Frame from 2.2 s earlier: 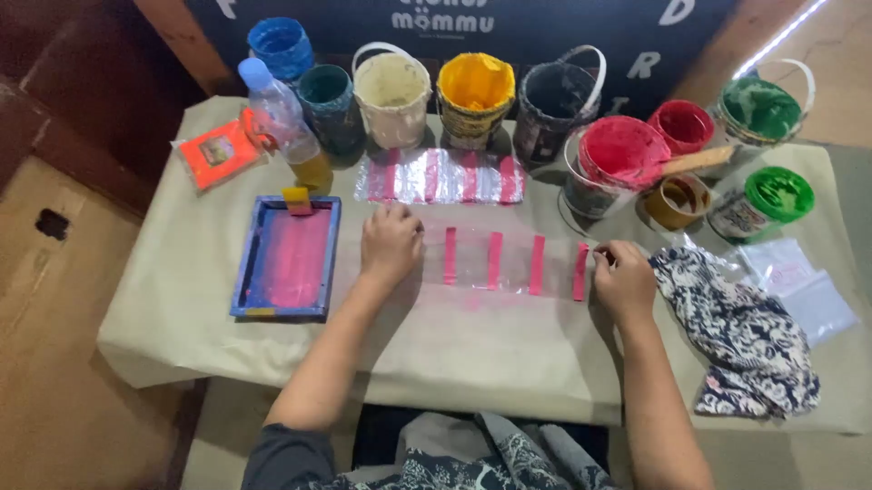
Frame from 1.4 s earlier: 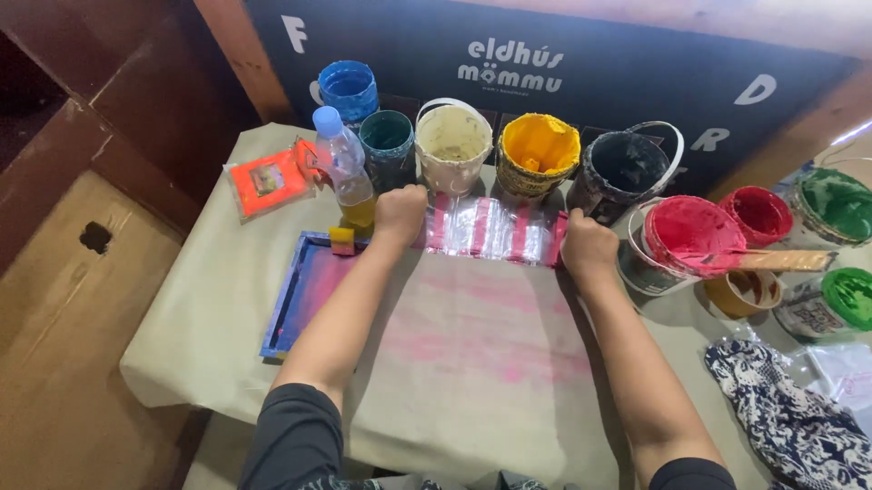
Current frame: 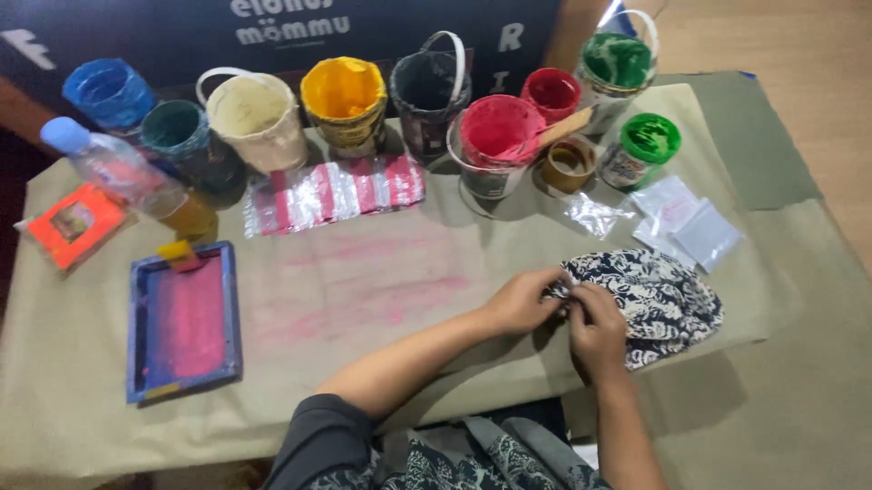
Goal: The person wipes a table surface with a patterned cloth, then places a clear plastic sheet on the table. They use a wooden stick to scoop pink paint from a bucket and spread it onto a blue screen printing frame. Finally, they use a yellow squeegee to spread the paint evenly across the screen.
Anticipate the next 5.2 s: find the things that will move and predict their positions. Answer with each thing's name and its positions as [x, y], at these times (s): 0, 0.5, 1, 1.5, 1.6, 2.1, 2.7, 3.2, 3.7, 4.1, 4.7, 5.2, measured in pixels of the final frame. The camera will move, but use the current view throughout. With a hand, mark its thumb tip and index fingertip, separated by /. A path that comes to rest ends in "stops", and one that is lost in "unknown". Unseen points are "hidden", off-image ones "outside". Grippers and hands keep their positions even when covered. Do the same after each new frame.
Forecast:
black and white patterned cloth: [647, 302] [571, 266] [549, 251] [552, 255] [552, 255] [557, 255] [550, 255] [532, 253] [528, 252] stops
left hand: [559, 299]/[571, 282] [381, 250]/[386, 241] [405, 252]/[419, 245] [406, 243]/[414, 243] [401, 244]/[410, 245] [402, 247]/[415, 243] [373, 231]/[370, 231] [375, 244]/[386, 240] [379, 246]/[380, 246] [383, 246]/[386, 236] [371, 249]/[385, 251] [364, 248]/[375, 255]
right hand: [570, 298]/[570, 290] [444, 247]/[442, 240] [444, 242]/[430, 245] [446, 250]/[425, 249] [441, 249]/[421, 249] [459, 238]/[436, 237] [435, 248]/[414, 249] [415, 258]/[399, 260] [402, 265]/[391, 264] [427, 248]/[403, 244] [441, 241]/[426, 245] [420, 252]/[395, 256]

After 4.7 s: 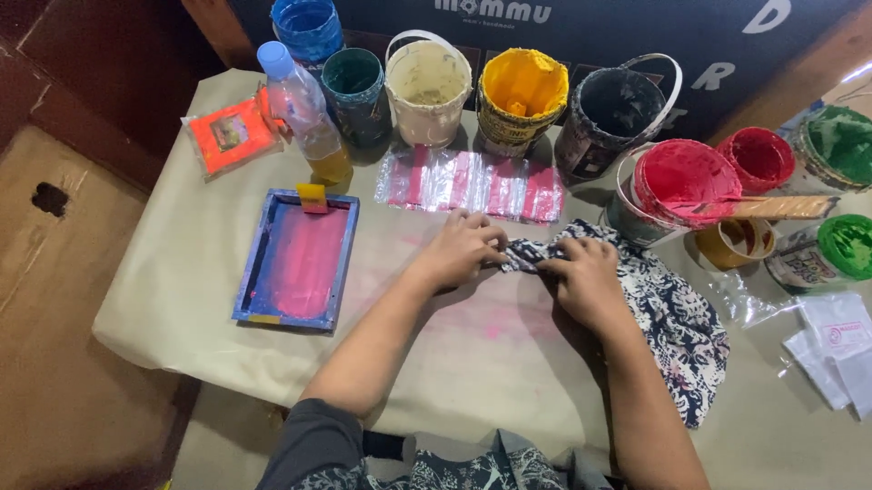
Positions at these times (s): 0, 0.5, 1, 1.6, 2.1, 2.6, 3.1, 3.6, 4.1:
left hand: [490, 256]/[504, 264] [484, 253]/[491, 263] [482, 261]/[496, 268] [498, 257]/[511, 251] [484, 257]/[508, 260] [475, 252]/[491, 259] [510, 273]/[532, 271] [481, 254]/[497, 258] [495, 276]/[525, 279]
right hand: [560, 273]/[541, 270] [534, 276]/[507, 270] [545, 277]/[516, 270] [569, 258]/[555, 253] [541, 261]/[521, 259] [513, 268]/[505, 261] [597, 280]/[574, 273] [555, 270]/[539, 266] [597, 269]/[580, 267]

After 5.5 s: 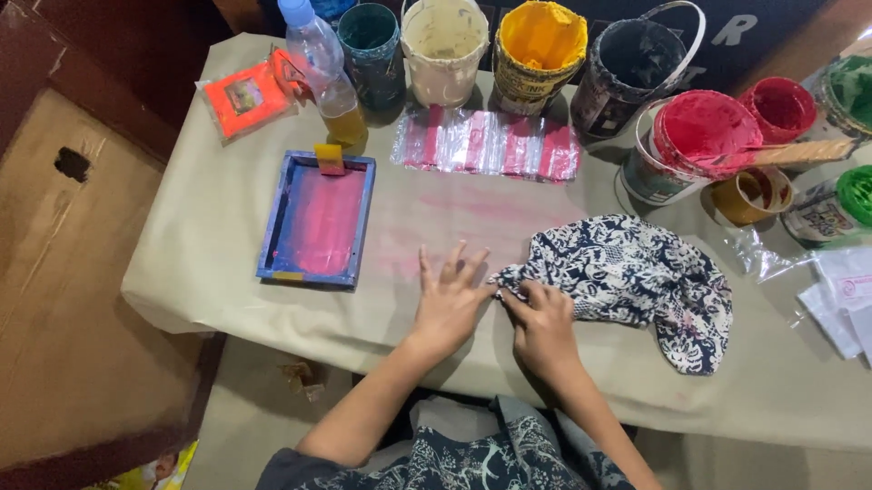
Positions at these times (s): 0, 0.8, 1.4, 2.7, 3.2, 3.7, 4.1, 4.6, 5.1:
black and white patterned cloth: [629, 279] [651, 281] [709, 309] [658, 313] [679, 322] [658, 323] [649, 323] [657, 327] [702, 348]
left hand: [479, 298]/[494, 291] [543, 309]/[560, 301] [489, 299]/[514, 285] [488, 312]/[510, 290] [534, 324]/[558, 302] [484, 315]/[503, 288] [477, 295]/[492, 267] [495, 293]/[515, 268] [580, 298]/[595, 284]
right hand: [522, 313]/[502, 297] [578, 319]/[570, 306] [586, 316]/[576, 295] [525, 305]/[506, 283] [567, 324]/[558, 297] [512, 313]/[503, 285] [502, 291]/[499, 262] [521, 293]/[520, 265] [596, 310]/[598, 283]

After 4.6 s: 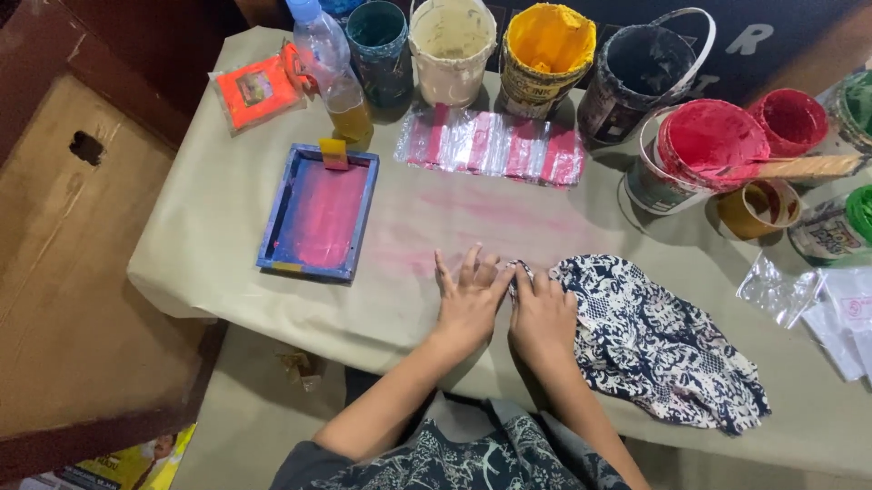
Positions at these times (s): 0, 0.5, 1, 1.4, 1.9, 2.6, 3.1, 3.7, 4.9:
black and white patterned cloth: [651, 338] [697, 362] [702, 367] [659, 357] [580, 337] [616, 349] [679, 377] [691, 380] [546, 270]
left hand: [491, 295]/[512, 271] [575, 305]/[592, 291] [580, 304]/[594, 290] [494, 299]/[508, 282] [410, 299]/[424, 276] [476, 306]/[484, 280] [555, 320]/[572, 296] [571, 311]/[588, 290] [461, 289]/[477, 258]
right hand: [517, 297]/[518, 268] [592, 318]/[595, 290] [589, 318]/[595, 291] [516, 315]/[513, 281] [438, 300]/[427, 268] [496, 311]/[484, 280] [583, 325]/[574, 297] [598, 319]/[591, 291] [612, 284]/[605, 272]

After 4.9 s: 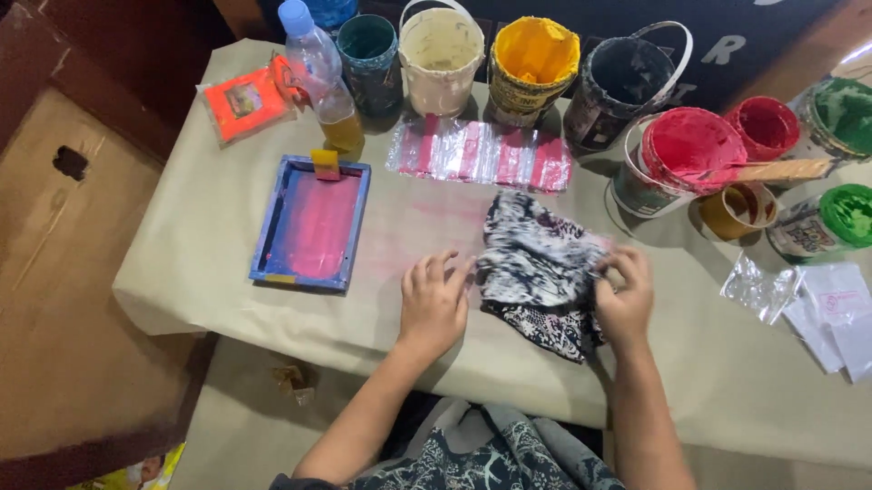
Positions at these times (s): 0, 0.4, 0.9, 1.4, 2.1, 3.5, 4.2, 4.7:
black and white patterned cloth: [541, 272] [564, 269] [553, 288] [552, 265] [537, 283] [530, 288] [546, 239] [496, 223]
left hand: [458, 294]/[473, 262] [503, 295]/[500, 275] [496, 272]/[497, 252] [517, 292]/[521, 254] [494, 316]/[509, 284] [502, 278]/[506, 276] [534, 267]/[538, 222] [487, 244]/[488, 203]
right hand: [605, 284]/[598, 273] [531, 326]/[538, 295] [598, 292]/[612, 264] [521, 295]/[527, 256] [520, 320]/[513, 287] [523, 316]/[519, 280] [543, 255]/[546, 222] [492, 236]/[497, 205]

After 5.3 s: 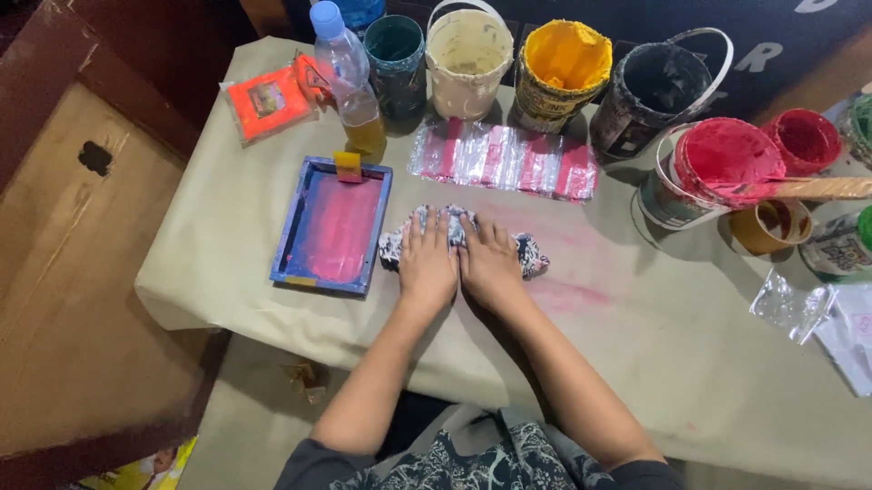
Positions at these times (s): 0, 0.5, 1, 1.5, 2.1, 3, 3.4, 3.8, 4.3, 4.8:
black and white patterned cloth: [461, 242] [510, 277] [643, 260] [604, 277] [603, 286] [602, 261] [577, 258] [546, 249] [514, 242] [467, 227]
left hand: [456, 251]/[445, 214] [525, 291]/[510, 254] [598, 334]/[616, 278] [596, 330]/[577, 263] [580, 316]/[574, 273] [568, 259]/[579, 236] [540, 259]/[551, 234] [512, 253]/[520, 228] [481, 243]/[488, 220] [439, 238]/[437, 212]
right hand: [461, 251]/[464, 219] [512, 293]/[526, 251] [642, 290]/[653, 250] [567, 313]/[579, 264] [684, 311]/[675, 300] [582, 270]/[580, 237] [558, 271]/[553, 236] [527, 261]/[522, 229] [496, 252]/[494, 223] [452, 240]/[442, 211]

